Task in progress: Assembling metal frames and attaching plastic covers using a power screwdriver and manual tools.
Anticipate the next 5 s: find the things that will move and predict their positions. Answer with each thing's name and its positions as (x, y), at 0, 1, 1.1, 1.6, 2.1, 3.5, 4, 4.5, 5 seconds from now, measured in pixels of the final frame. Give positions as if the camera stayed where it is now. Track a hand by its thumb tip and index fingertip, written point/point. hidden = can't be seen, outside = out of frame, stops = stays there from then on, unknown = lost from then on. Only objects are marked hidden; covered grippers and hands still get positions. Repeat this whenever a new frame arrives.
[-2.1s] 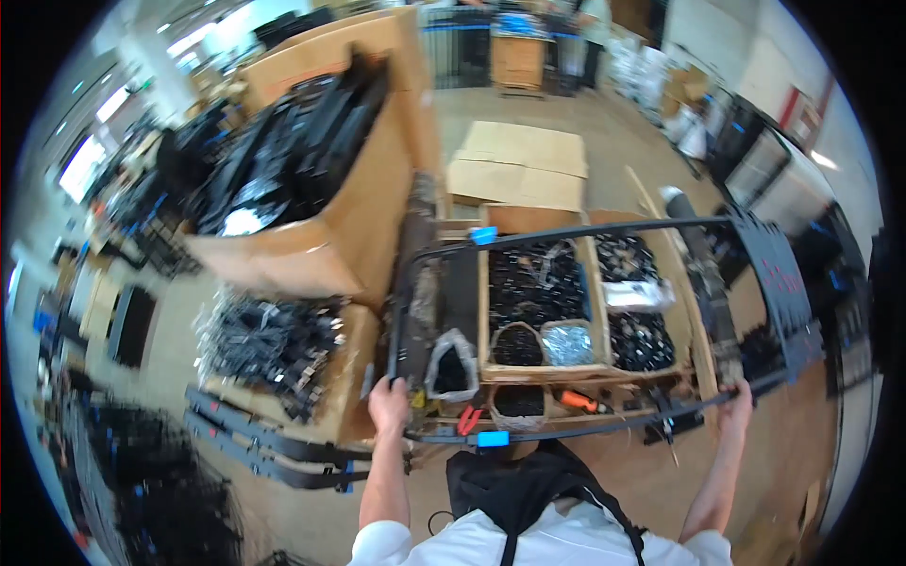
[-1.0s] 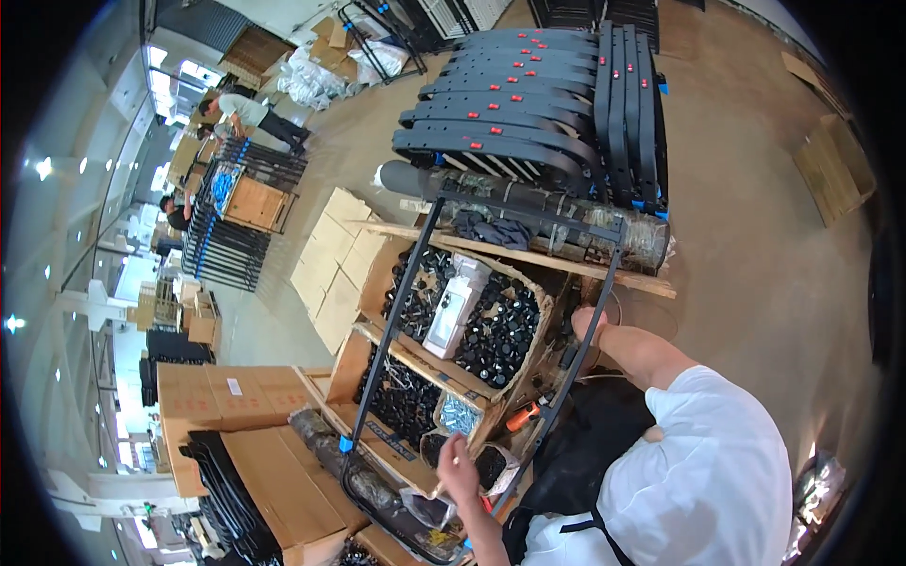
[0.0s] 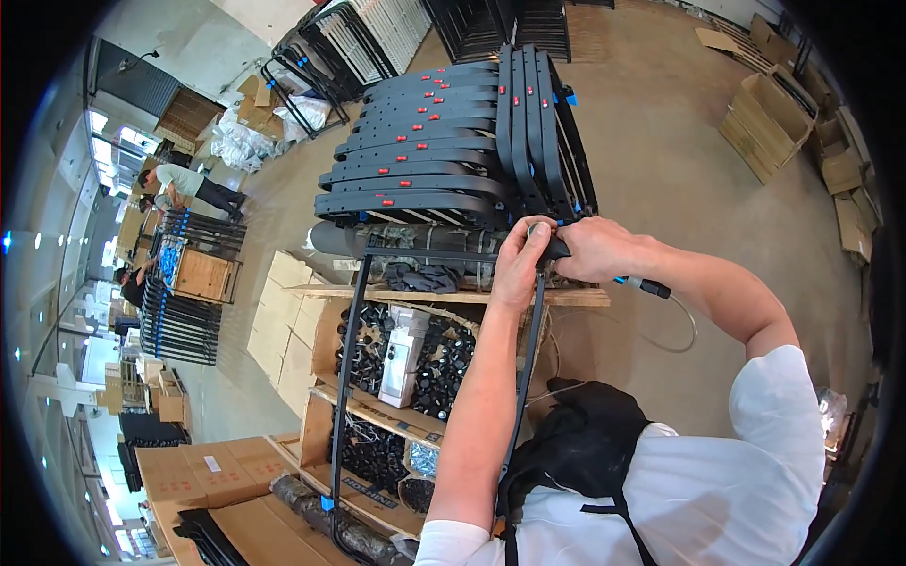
black pneumatic drill driver: (563, 252) (553, 250) (552, 250) (531, 244) (333, 240) (333, 240) (318, 244) (295, 393) (297, 404)
left hand: (540, 223)/(556, 224) (536, 229)/(546, 226) (536, 227)/(548, 225) (511, 211)/(527, 213) (320, 223)/(333, 224) (316, 231)/(330, 229) (304, 235)/(317, 233) (277, 384)/(289, 381) (280, 395)/(293, 389)
right hand: (567, 267)/(576, 259) (563, 272)/(580, 276) (565, 271)/(578, 271) (548, 261)/(557, 252) (356, 245)/(367, 246) (352, 249)/(359, 246) (341, 255)/(351, 247) (309, 398)/(321, 387) (315, 407)/(326, 398)

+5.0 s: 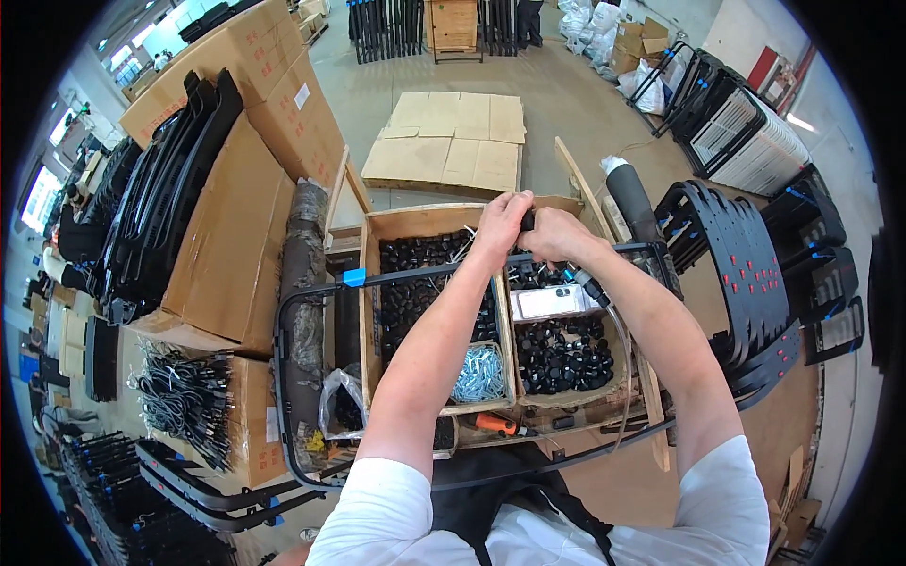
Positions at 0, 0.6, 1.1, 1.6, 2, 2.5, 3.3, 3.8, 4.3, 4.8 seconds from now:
black pneumatic drill driver: (532, 224) (525, 227) (531, 231) (528, 222) (584, 362) (581, 489) (569, 484) (567, 482) (577, 491) (440, 436)
left hand: (527, 192)/(533, 207) (518, 198)/(525, 210) (518, 203)/(528, 212) (524, 193)/(531, 205) (595, 326)/(594, 334) (598, 470)/(597, 468) (577, 468)/(578, 466) (575, 469)/(576, 468) (585, 479)/(584, 477) (434, 397)/(445, 407)
right hand: (527, 243)/(538, 253) (520, 247)/(539, 257) (525, 254)/(530, 255) (529, 251)/(532, 248) (577, 380)/(592, 385) (573, 504)/(589, 506) (564, 498)/(578, 488) (562, 499)/(569, 487) (567, 511)/(577, 489) (457, 453)/(454, 420)

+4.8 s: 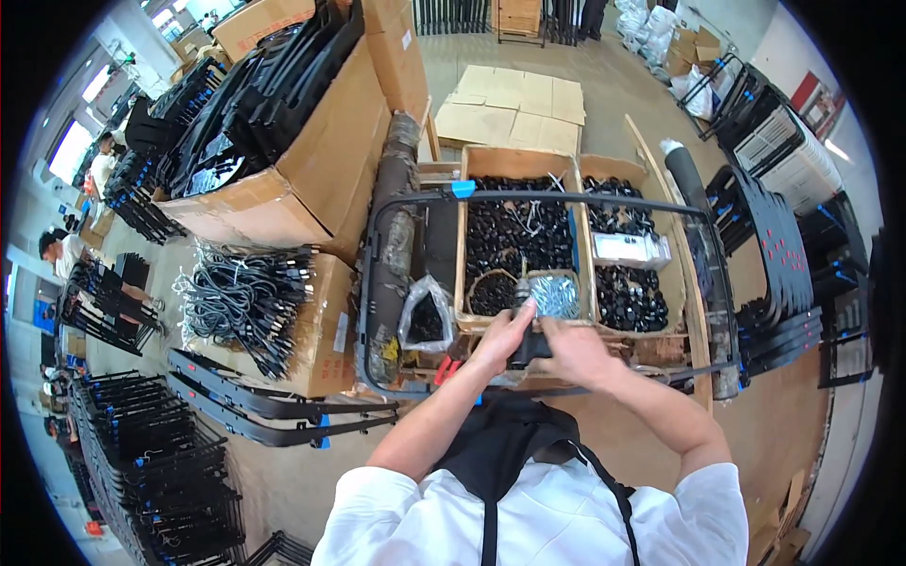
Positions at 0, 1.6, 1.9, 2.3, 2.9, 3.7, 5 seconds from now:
black pneumatic drill driver: (531, 342) (463, 264) (463, 263) (461, 267) (472, 275) (483, 268) (481, 264)
left hand: (532, 299)/(533, 319) (463, 237)/(446, 251) (463, 235)/(445, 248) (465, 241)/(440, 251) (472, 250)/(449, 256) (481, 247)/(456, 250) (484, 244)/(459, 243)
right hand: (546, 360)/(547, 325) (466, 285)/(475, 242) (466, 283)/(468, 252) (466, 288)/(469, 261) (475, 294)/(480, 264) (488, 289)/(491, 253) (487, 288)/(485, 257)

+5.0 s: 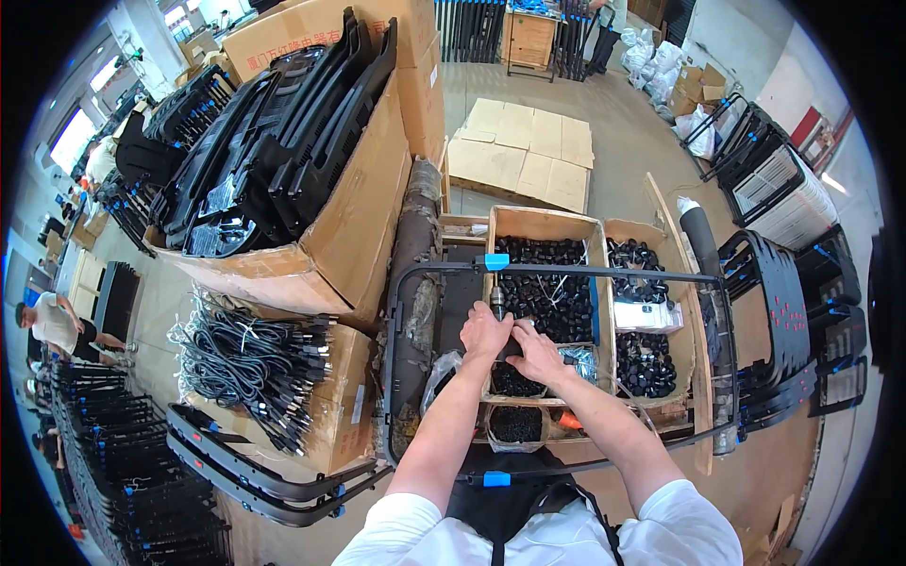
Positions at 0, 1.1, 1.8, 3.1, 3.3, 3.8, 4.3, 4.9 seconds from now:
black pneumatic drill driver: (507, 337) (534, 499) (486, 533) (479, 525) (477, 525) (474, 529) (484, 539) (496, 535)
left hand: (511, 316)/(483, 313) (537, 481)/(521, 478) (479, 501)/(476, 504) (475, 492)/(466, 494) (475, 490)/(468, 491) (471, 496)/(464, 497) (481, 508)/(477, 507) (491, 502)/(486, 506)
right hand: (512, 362)/(511, 331) (535, 512)/(539, 484) (491, 535)/(494, 508) (482, 532)/(490, 498) (481, 531)/(481, 501) (477, 534)/(477, 508) (487, 544)/(490, 517) (499, 540)/(506, 515)

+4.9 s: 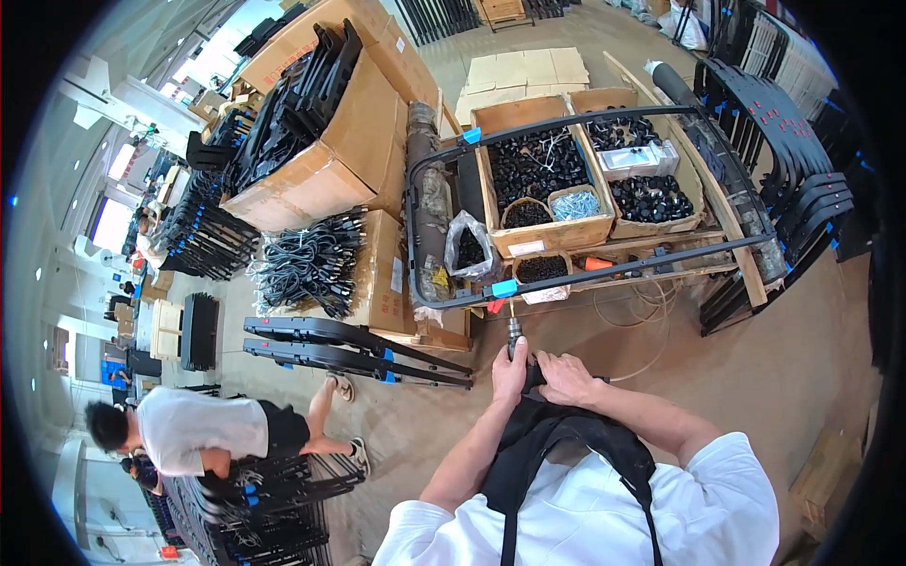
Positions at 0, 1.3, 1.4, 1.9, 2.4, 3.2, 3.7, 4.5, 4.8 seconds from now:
black pneumatic drill driver: (527, 368) (526, 362) (525, 363) (559, 379) (677, 294) (700, 263) stops
black threaded knob foot: hidden hidden hidden hidden hidden hidden (645, 180) (678, 107) (678, 108)
black threaded knob foot: hidden hidden hidden hidden hidden hidden (657, 206) (698, 216) (709, 219)
left hand: (521, 339)/(523, 353) (524, 336)/(525, 348) (524, 337)/(525, 349) (556, 371)/(551, 385) (609, 289)/(612, 289) (626, 222)/(626, 216) (644, 173)/(645, 180) (682, 109)/(679, 105) (680, 108)/(679, 105)
right hand: (542, 390)/(544, 360) (541, 385)/(536, 356) (542, 387)/(536, 357) (570, 403)/(571, 370) (673, 319)/(687, 297) (704, 292)/(702, 298) (659, 212)/(659, 213) (697, 216)/(696, 214) (711, 221)/(707, 214)

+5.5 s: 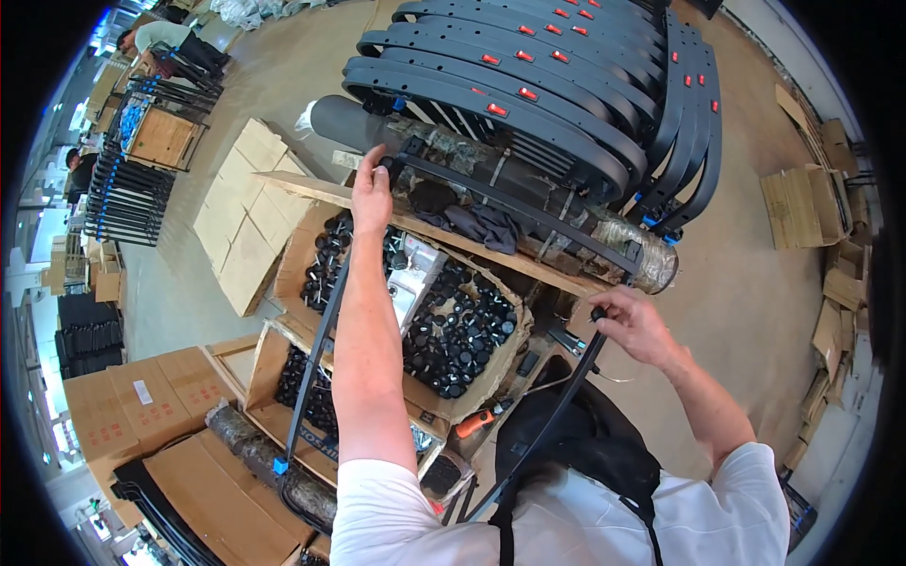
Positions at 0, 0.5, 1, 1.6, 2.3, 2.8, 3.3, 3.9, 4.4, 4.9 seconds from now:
black threaded knob foot: (599, 313) (642, 274) (640, 285) (637, 270) (642, 278) (642, 277) (645, 282) (643, 282) stops
left hand: (383, 166)/(386, 145) (376, 161)/(378, 146) (395, 159)/(393, 147) (387, 158)/(384, 147) (391, 156)/(388, 144) (397, 159)/(392, 147) (401, 161)/(397, 146) (421, 151)/(369, 143) (383, 151)/(341, 136) (397, 151)/(358, 147)
right hand: (601, 326)/(594, 305) (646, 286)/(641, 267) (649, 297)/(639, 280) (632, 278)/(642, 263) (630, 288)/(659, 273) (658, 296)/(664, 280) (662, 297)/(664, 285) (631, 273)/(657, 278) stops

